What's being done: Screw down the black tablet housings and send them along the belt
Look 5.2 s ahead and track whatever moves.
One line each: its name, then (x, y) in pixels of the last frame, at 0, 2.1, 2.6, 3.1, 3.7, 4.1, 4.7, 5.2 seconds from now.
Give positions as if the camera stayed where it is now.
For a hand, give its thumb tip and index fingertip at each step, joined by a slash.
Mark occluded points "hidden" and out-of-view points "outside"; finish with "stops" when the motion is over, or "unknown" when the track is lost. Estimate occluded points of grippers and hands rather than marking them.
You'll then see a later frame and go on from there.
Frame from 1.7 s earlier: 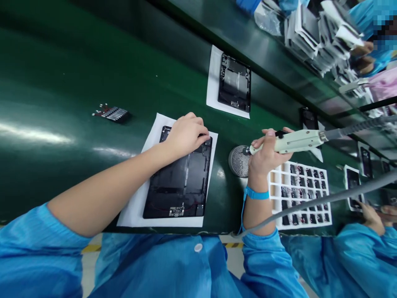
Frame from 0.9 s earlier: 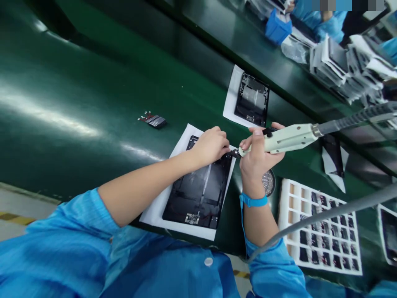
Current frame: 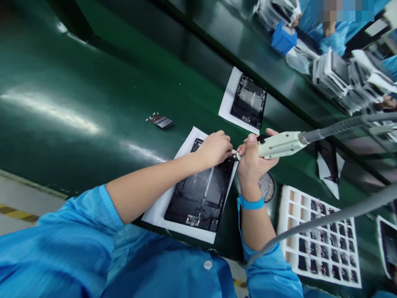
pale green electric screwdriver: (274, 147) (294, 185) (298, 190) (308, 197) (307, 195) (317, 202) (316, 202) (314, 200)
black tablet housing on white sheet: (249, 102) hidden (245, 93) (213, 189) stops
right hand: (252, 134)/(265, 132) (281, 179)/(297, 175) (288, 180)/(291, 174) (291, 181)/(295, 178) (288, 180)/(292, 178) (295, 182)/(298, 180) (293, 181)/(300, 180) (290, 181)/(298, 180)

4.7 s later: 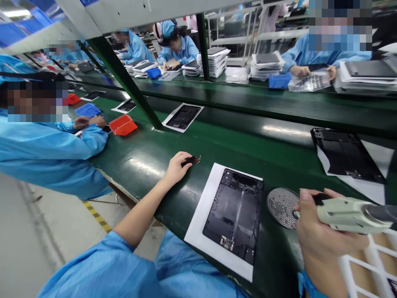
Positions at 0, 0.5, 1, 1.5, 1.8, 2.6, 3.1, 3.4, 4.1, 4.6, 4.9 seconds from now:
pale green electric screwdriver: (344, 215) (343, 213) (341, 214) (338, 209) (338, 208) (337, 205) (356, 195) (342, 198) (330, 195) (309, 169) (304, 168)
small black speaker with wires: hidden hidden (202, 169) (217, 169) hidden hidden hidden hidden hidden hidden hidden
left hand: (190, 163)/(193, 159) (189, 161)/(195, 161) (202, 171)/(203, 172) (221, 167)/(220, 169) (261, 179)/(261, 182) (262, 182)/(264, 182) stops
right hand: (299, 190)/(318, 191) (299, 190)/(315, 191) (299, 191)/(316, 192) (297, 191)/(315, 187) (299, 189)/(318, 187) (300, 186)/(318, 185) (314, 176)/(339, 177) (306, 179)/(327, 177) (294, 179)/(315, 179) (283, 158)/(302, 154) (279, 159)/(297, 154)

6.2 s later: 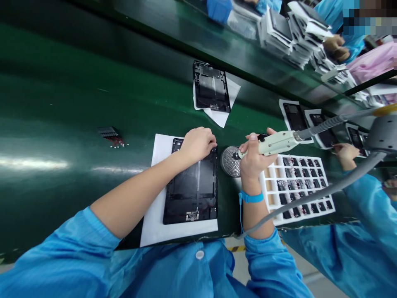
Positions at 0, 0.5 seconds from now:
pale green electric screwdriver: (272, 144) (260, 128)
right hand: (253, 134)/(263, 130) (241, 120)/(254, 114)

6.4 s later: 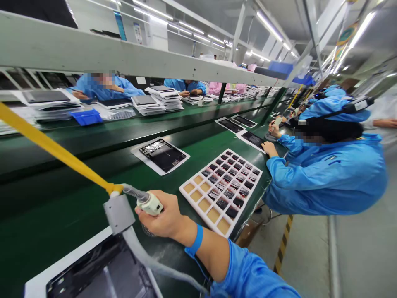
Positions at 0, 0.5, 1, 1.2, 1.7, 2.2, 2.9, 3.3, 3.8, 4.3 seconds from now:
pale green electric screwdriver: (150, 204) (159, 201) (168, 197) (168, 198) (164, 199) (164, 197) (160, 197) (127, 199) (124, 201) (176, 196)
right hand: (133, 215)/(137, 203) (145, 210)/(148, 200) (147, 213)/(157, 197) (147, 215)/(157, 198) (140, 209)/(154, 195) (143, 208)/(155, 188) (134, 206)/(148, 182) (99, 213)/(119, 186) (95, 217)/(116, 191) (157, 200)/(169, 185)

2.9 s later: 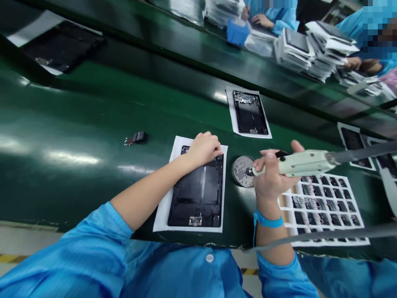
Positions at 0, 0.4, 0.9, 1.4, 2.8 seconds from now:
pale green electric screwdriver: (299, 164) (260, 137) (258, 136) (311, 178) (308, 178)
right hand: (267, 149)/(290, 139) (238, 129)/(255, 119) (235, 129)/(250, 121) (284, 161)/(305, 160) (280, 164)/(308, 155)

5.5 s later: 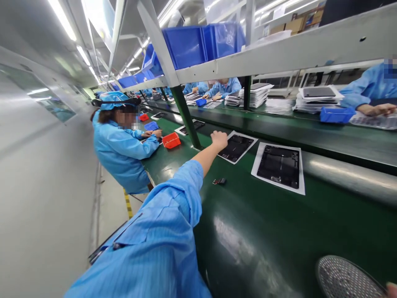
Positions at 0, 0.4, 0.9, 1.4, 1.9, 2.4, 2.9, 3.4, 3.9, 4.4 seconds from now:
black tablet housing on white sheet: (279, 165) (276, 164) (283, 178) (259, 248) stops
small black speaker with wires: hidden hidden hidden hidden (214, 182) (214, 182) (285, 212) hidden hidden hidden
left hand: (239, 140)/(235, 138) (264, 164)/(257, 161) (270, 187)/(268, 180) (228, 206)/(229, 203) (221, 183)/(220, 184) (221, 182)/(220, 184) (294, 217)/(289, 219) (291, 216)/(288, 219) (299, 217)/(294, 221) (300, 218)/(295, 221)

